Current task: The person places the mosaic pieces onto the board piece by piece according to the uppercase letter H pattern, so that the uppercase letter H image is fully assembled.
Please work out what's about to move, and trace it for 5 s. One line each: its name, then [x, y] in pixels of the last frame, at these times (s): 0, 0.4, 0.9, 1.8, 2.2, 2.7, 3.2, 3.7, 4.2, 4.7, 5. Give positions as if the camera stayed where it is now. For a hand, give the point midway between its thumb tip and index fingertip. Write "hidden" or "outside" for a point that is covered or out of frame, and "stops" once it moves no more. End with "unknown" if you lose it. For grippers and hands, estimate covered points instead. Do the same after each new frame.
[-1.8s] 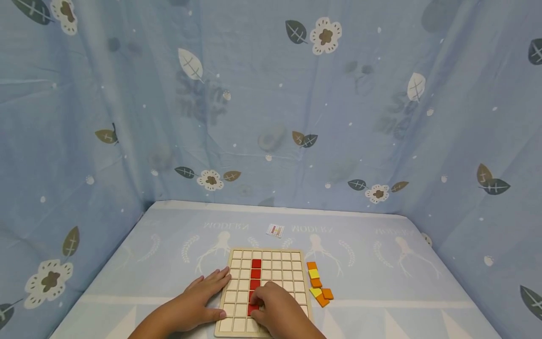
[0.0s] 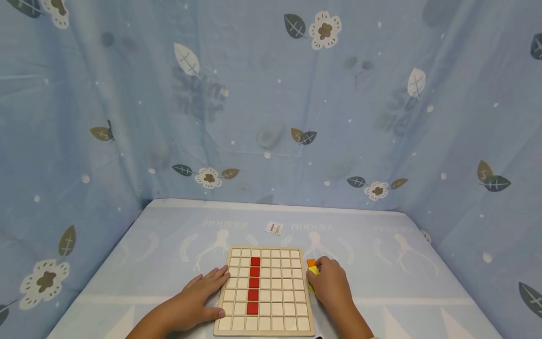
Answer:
yellow square tile: [313, 270] [315, 270] [315, 270] [265, 283] stops
right hand: [310, 270] [313, 273] [311, 272] [260, 286] [259, 286] [259, 286] [260, 285] [298, 287] [310, 294] stops

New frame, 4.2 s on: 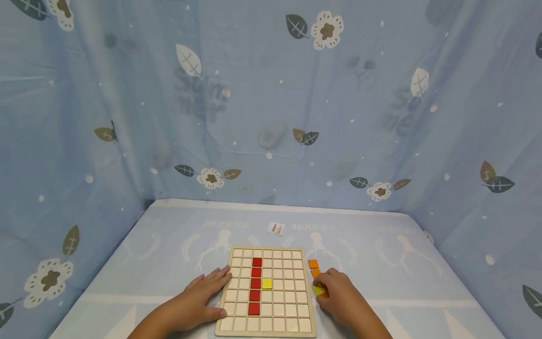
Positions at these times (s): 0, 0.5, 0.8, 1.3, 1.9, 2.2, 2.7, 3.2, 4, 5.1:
yellow square tile: [318, 290] [318, 289] [319, 288] [303, 284] [277, 289] [277, 287] [277, 293] [277, 295] [278, 297] [281, 280]
right hand: [312, 295] [313, 294] [313, 292] [296, 289] [271, 294] [270, 293] [271, 300] [271, 300] [273, 300] [278, 279]

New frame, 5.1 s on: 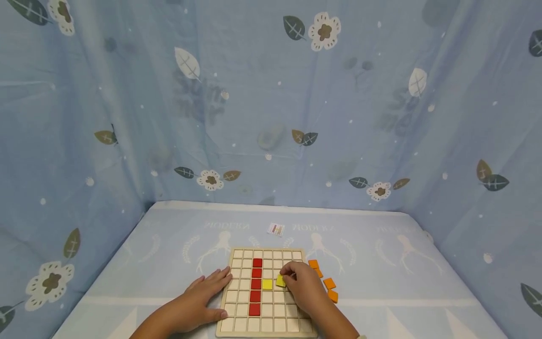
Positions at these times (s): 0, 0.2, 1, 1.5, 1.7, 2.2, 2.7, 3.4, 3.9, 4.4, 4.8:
orange square tile: [313, 264] [313, 264] [313, 264] [313, 264] [313, 263] [314, 263] [314, 264] [302, 264] [288, 263] stops
right hand: [278, 279] [277, 281] [277, 279] [309, 262] [311, 261] [311, 265] [311, 266] [296, 266] [282, 266] stops

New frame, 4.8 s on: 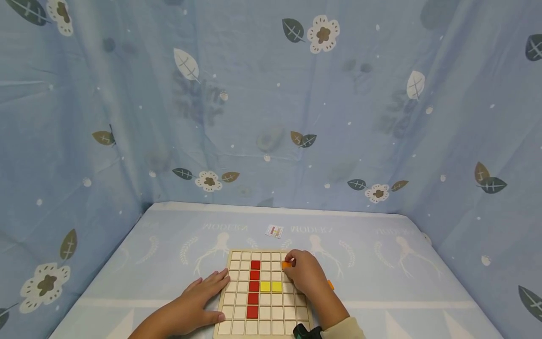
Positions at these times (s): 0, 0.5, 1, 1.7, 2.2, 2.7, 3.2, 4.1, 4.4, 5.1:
orange square tile: hidden hidden hidden [320, 278] [320, 279] [319, 280] [316, 277] [287, 275] stops
right hand: [282, 267] [282, 267] [302, 273] [311, 286] [317, 283] [317, 284] [314, 281] [285, 278] stops

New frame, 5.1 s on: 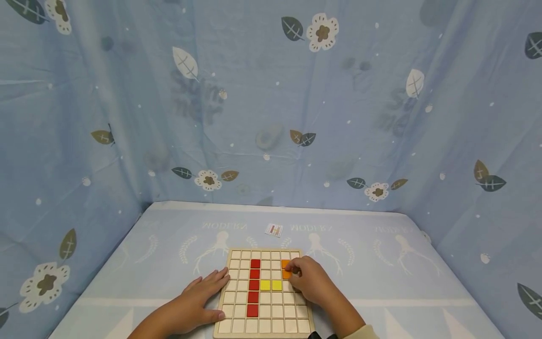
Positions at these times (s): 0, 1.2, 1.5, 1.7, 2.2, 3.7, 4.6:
orange square tile: hidden hidden hidden [329, 287] [328, 289] [329, 286] [291, 284]
right hand: [285, 277] [290, 270] [312, 280] [319, 289] [322, 290] [329, 284] [291, 281]

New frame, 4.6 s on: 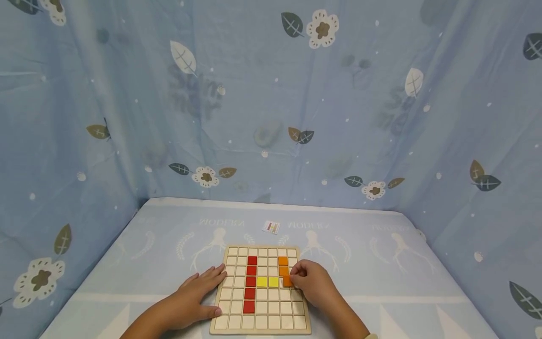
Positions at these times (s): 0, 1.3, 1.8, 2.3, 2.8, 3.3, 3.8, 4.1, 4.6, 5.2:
orange square tile: hidden hidden hidden [333, 299] [334, 299] [336, 300] [335, 300] [319, 294] [294, 292] [287, 292]
right hand: [288, 278] [284, 282] [295, 276] [323, 295] [333, 302] [336, 301] [334, 299] [321, 294] [294, 292] [286, 290]

